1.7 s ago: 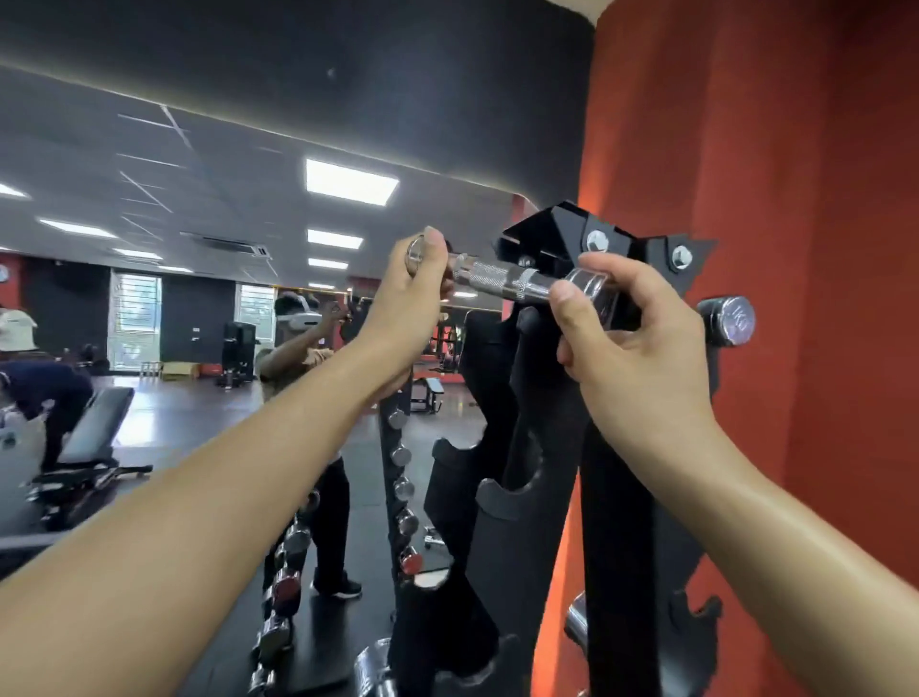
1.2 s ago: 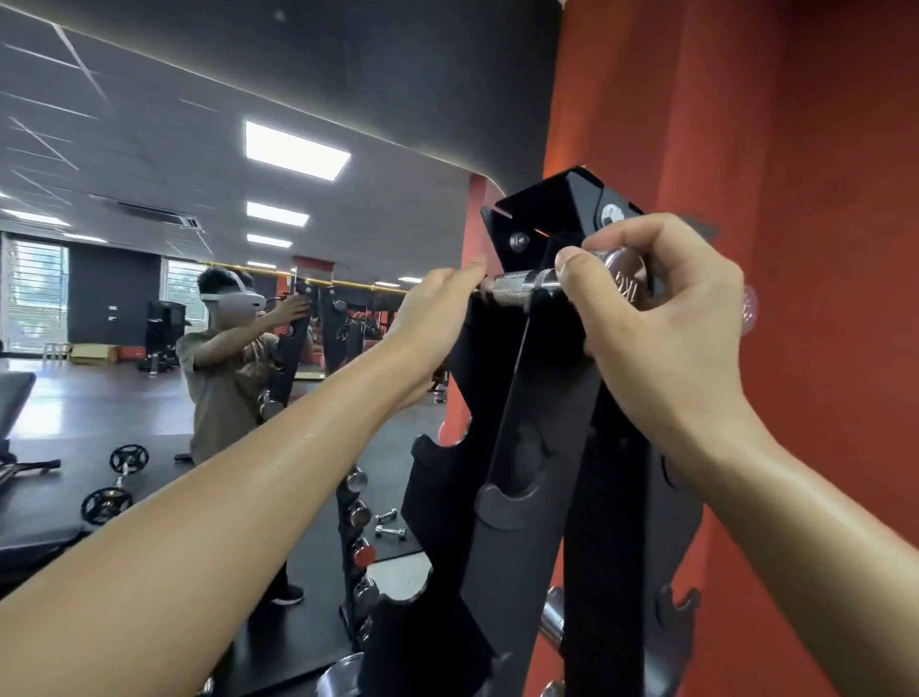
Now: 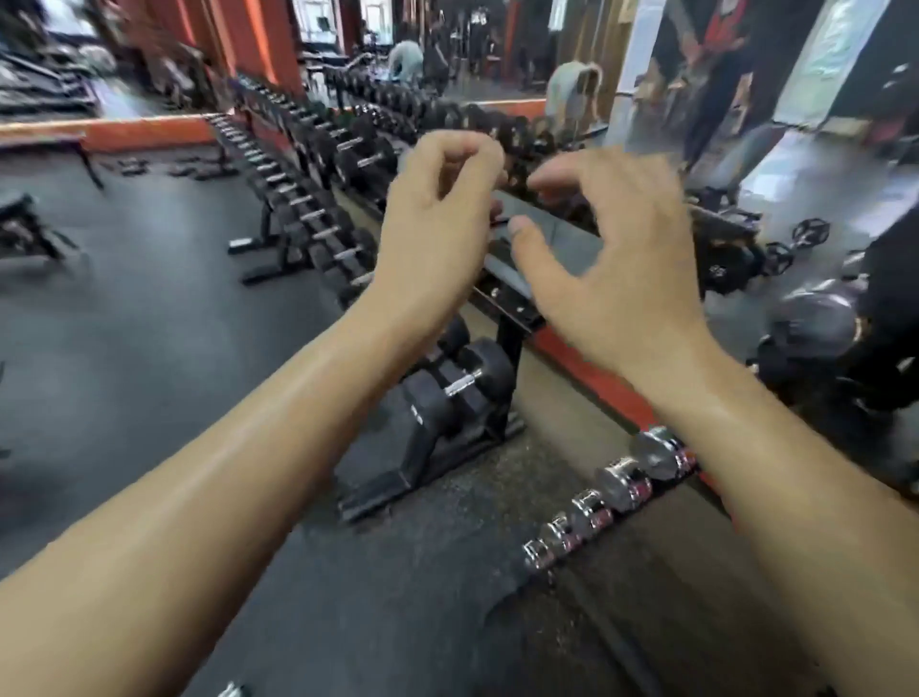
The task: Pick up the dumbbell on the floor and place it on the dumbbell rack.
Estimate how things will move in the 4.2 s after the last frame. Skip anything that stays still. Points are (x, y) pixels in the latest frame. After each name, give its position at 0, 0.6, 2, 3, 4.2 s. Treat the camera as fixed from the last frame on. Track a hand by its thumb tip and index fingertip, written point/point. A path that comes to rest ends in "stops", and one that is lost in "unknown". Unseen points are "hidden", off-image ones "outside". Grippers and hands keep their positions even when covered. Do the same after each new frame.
left hand: (490, 153)/(499, 160) outside outside outside outside
right hand: (524, 224)/(532, 202) outside (156, 687)/(154, 681) outside/(225, 687) outside

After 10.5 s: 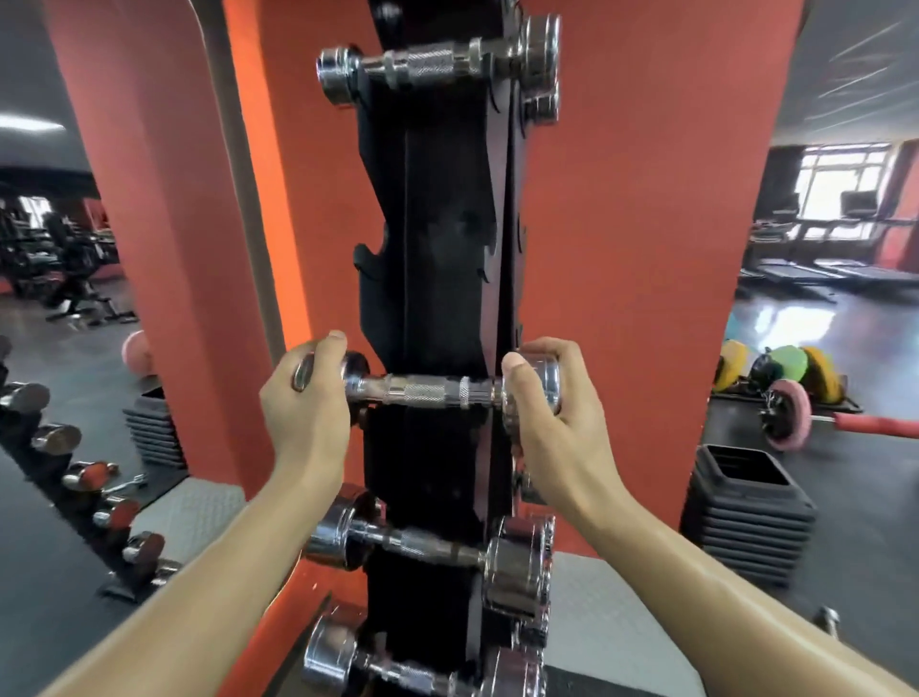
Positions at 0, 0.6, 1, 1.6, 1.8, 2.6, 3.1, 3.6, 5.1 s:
chrome 2 kg dumbbell: (427, 391) (436, 421) stops
left hand: (334, 333)/(349, 343) (314, 315)/(325, 315) (644, 312)/(654, 297) outside outside outside outside outside (883, 569)/(860, 579)
right hand: (518, 360)/(516, 350) (535, 356)/(527, 350) (725, 347)/(717, 328) outside unknown

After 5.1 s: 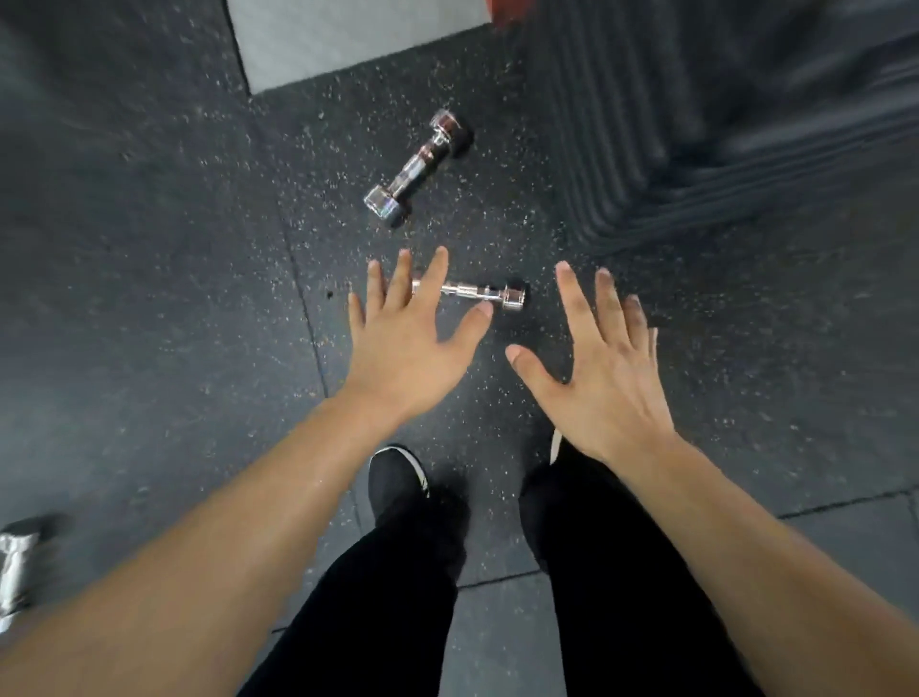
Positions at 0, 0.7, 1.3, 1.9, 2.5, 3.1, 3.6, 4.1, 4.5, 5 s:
left hand: (486, 300)/(440, 240) (438, 299)/(429, 261) (420, 301)/(417, 270) unknown
right hand: (514, 344)/(570, 256) (501, 313)/(509, 269) (501, 310)/(498, 270) unknown

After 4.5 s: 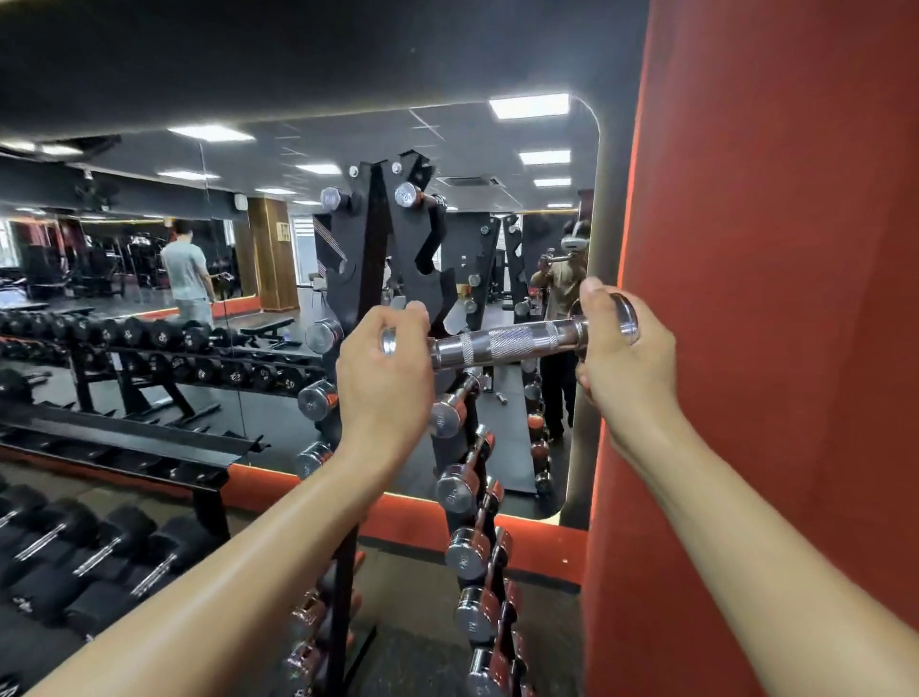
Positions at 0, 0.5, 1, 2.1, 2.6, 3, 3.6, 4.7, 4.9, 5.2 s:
chrome 2 kg dumbbell: (513, 342) (484, 322) (477, 315) (460, 327) (483, 319) hidden hidden hidden hidden hidden
left hand: (412, 299)/(430, 338) (446, 295)/(431, 280) (452, 293)/(428, 285) (427, 310)/(409, 301) (412, 320)/(388, 296) outside unknown
right hand: (589, 271)/(574, 284) (529, 282)/(519, 293) (489, 286)/(483, 296) (468, 302)/(462, 315) (442, 312)/(428, 286) (84, 573)/(17, 478) unknown

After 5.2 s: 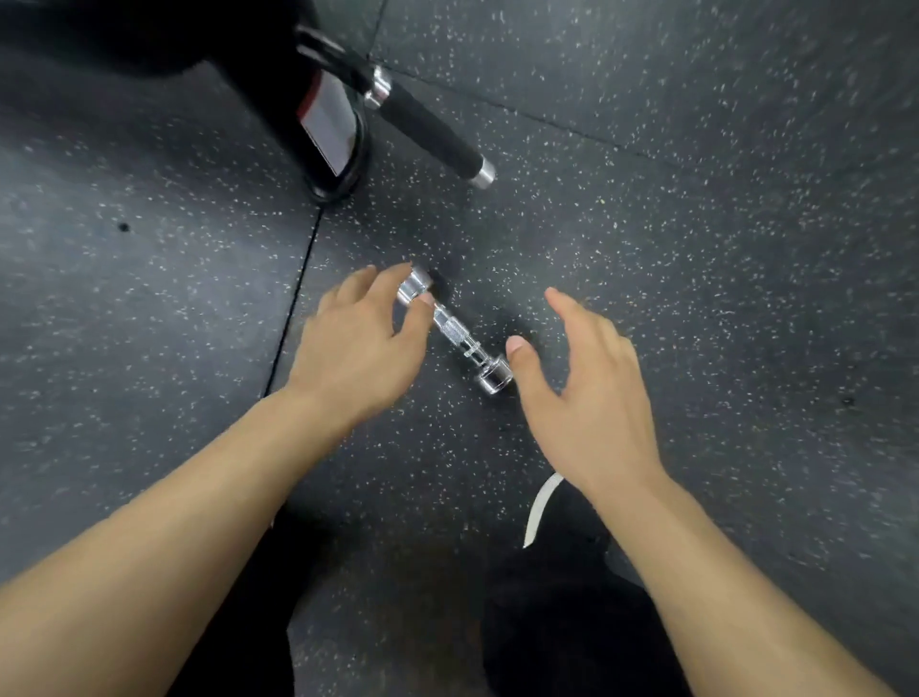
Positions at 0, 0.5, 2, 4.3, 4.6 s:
right hand: (521, 339)/(553, 288) (464, 379)/(492, 342) unknown

